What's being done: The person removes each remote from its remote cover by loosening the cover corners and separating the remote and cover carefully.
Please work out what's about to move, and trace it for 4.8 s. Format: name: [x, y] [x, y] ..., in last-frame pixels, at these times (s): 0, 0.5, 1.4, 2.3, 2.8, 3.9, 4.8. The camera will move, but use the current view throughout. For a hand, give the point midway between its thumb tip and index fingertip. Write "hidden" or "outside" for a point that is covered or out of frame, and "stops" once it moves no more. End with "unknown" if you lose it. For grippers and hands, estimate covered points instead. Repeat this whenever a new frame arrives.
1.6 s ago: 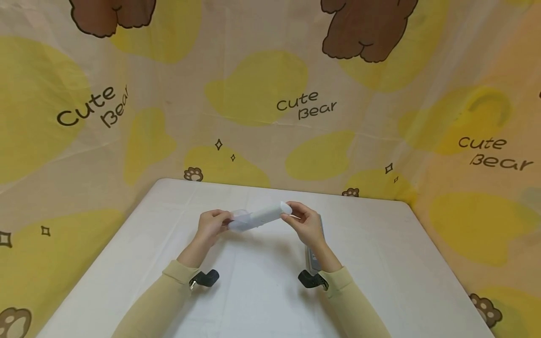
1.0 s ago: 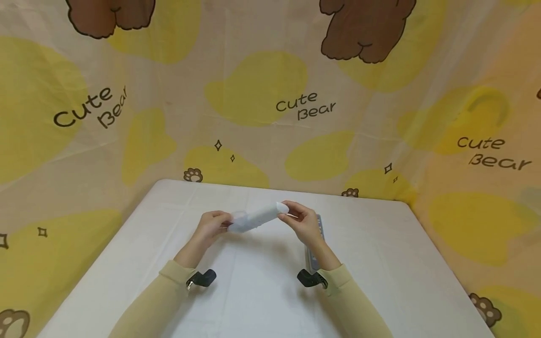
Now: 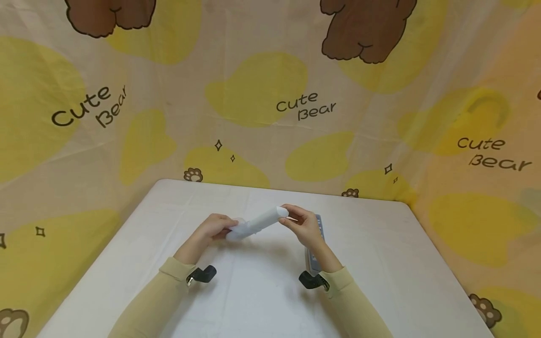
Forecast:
translucent silicone remote cover: [239, 229] [241, 228] [239, 227] [238, 226] [238, 227] [232, 223] [228, 216]
left hand: [233, 226] [232, 226] [230, 226] [227, 225] [226, 224] [220, 220] [214, 213]

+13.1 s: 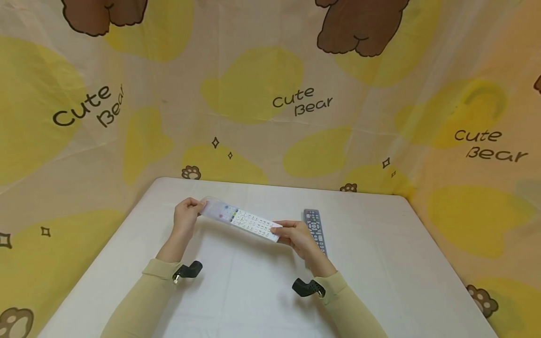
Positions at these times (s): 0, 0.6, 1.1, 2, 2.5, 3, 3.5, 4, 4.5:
white remote control: [248, 222] [248, 222] [249, 221] [250, 223] [249, 223] [249, 224] [249, 225] [261, 222] [261, 220]
translucent silicone remote cover: [216, 208] [214, 208] [214, 208] [212, 209] [209, 209] [207, 209] [205, 209] [191, 213] [196, 217]
left hand: [200, 204] [199, 204] [198, 204] [197, 205] [194, 205] [191, 205] [188, 205] [170, 207] [175, 209]

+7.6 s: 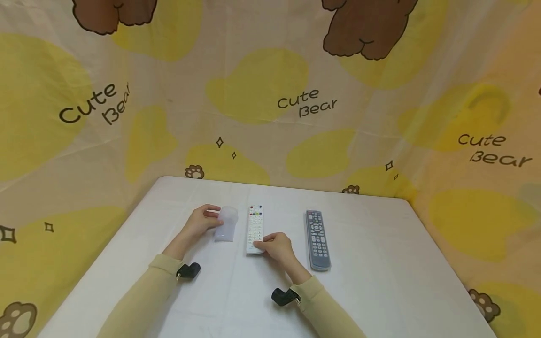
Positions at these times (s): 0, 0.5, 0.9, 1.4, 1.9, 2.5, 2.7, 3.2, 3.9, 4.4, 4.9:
left hand: [218, 216] [215, 218] [215, 220] [216, 219] [230, 208] [279, 217] [288, 221] [304, 236] [307, 240] [306, 236] [307, 231]
right hand: [255, 244] [250, 245] [249, 246] [249, 245] [264, 237] [313, 223] [323, 225] [324, 237] [321, 238] [320, 235] [322, 230]

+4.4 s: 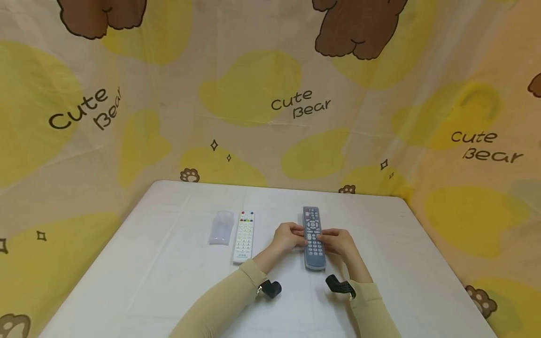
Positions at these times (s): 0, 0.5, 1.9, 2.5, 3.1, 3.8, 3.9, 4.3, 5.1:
dark gray remote in translucent cover: [314, 238] [314, 233] [315, 220] [317, 220] [313, 229] [313, 234] [313, 235] [312, 243] [310, 245]
left hand: [303, 237] [303, 232] [304, 222] [305, 218] [303, 220] [304, 225] [303, 227] [303, 235] [301, 237]
right hand: [317, 236] [318, 230] [319, 219] [320, 220] [320, 219] [319, 223] [319, 224] [316, 231] [313, 235]

